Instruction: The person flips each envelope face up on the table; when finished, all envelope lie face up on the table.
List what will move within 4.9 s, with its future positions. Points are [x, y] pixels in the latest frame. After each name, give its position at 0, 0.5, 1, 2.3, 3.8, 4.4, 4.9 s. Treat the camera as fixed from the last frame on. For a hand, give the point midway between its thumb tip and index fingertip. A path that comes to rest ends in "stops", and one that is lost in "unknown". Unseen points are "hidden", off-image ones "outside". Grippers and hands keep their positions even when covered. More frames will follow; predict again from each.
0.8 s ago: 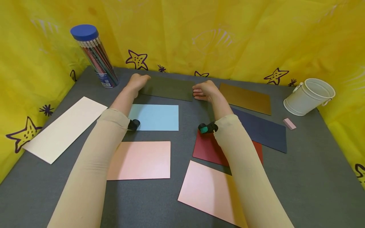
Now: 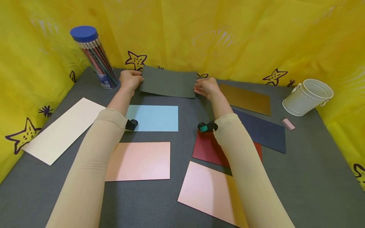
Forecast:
dark green envelope: [169, 83] [170, 76] [170, 75] [167, 80] [167, 84] stops
left hand: [139, 75] [139, 72] [138, 71] [137, 78] [136, 83] [136, 100] [132, 109]
right hand: [194, 82] [196, 76] [196, 75] [190, 85] [190, 88] [177, 104] [173, 112]

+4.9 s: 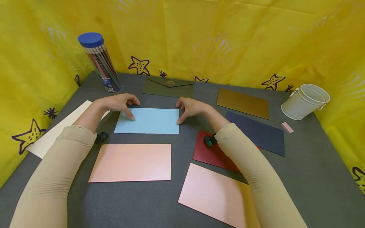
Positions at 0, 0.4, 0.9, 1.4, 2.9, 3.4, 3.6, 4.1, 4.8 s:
light blue envelope: [149, 120] [149, 120] [149, 120] [151, 115] [171, 86] [172, 90] [170, 90] [168, 91] [167, 96]
left hand: [134, 111] [132, 115] [132, 113] [132, 107] [138, 86] [140, 85] [140, 86] [138, 89] [138, 94]
right hand: [175, 114] [175, 116] [176, 115] [177, 106] [201, 84] [200, 85] [198, 86] [193, 91] [191, 97]

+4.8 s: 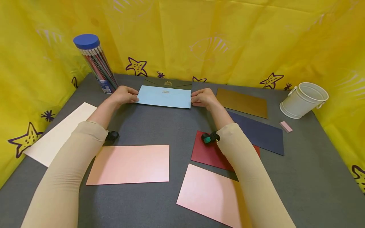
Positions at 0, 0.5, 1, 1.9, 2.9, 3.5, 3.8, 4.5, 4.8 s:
peach envelope: [131, 165] [131, 165] [131, 165] [131, 165] [131, 164] [132, 162] [141, 146] [168, 117] [175, 110]
left hand: [135, 95] [136, 96] [136, 96] [149, 139] [143, 153] [143, 149] [145, 134] [140, 108] [142, 107]
right hand: [189, 98] [189, 98] [188, 96] [167, 124] [165, 152] [163, 149] [167, 132] [195, 105] [204, 100]

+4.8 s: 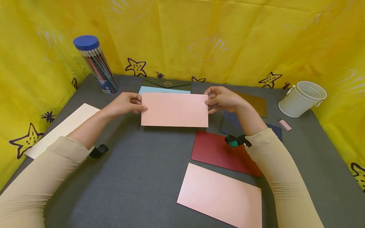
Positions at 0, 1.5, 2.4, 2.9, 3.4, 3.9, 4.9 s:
peach envelope: [175, 110] [170, 97] [162, 103] [160, 107] stops
left hand: [142, 107] [134, 93] [131, 100] [131, 104] [131, 105] [129, 104] [90, 100]
right hand: [203, 100] [198, 96] [190, 100] [187, 104] [187, 105] [187, 104] [149, 113]

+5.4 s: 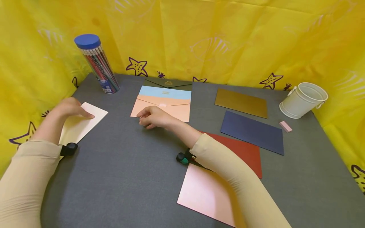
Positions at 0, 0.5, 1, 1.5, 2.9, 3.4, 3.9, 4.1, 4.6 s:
cream envelope: [74, 129] [86, 125] [100, 122] [123, 118] [175, 98] [175, 92] [171, 96] [171, 99] [169, 103]
right hand: [135, 120] [135, 120] [138, 113] [148, 112] [203, 100] [202, 98] [200, 95] [199, 97] [197, 99]

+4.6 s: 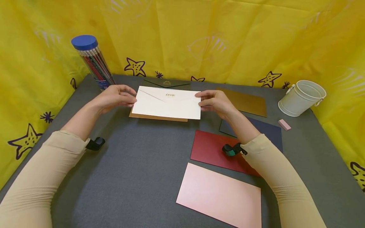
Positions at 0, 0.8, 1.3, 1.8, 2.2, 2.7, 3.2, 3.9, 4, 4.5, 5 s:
cream envelope: [168, 103] [158, 115] [156, 120] stops
left hand: [133, 96] [129, 102] [127, 110] [126, 116] [126, 116] [126, 116] [133, 104] [164, 100] [168, 101] [187, 101] [201, 102]
right hand: [196, 99] [188, 107] [185, 114] [185, 115] [185, 115] [185, 115] [194, 111] [238, 94] [244, 94] [262, 100] [259, 106]

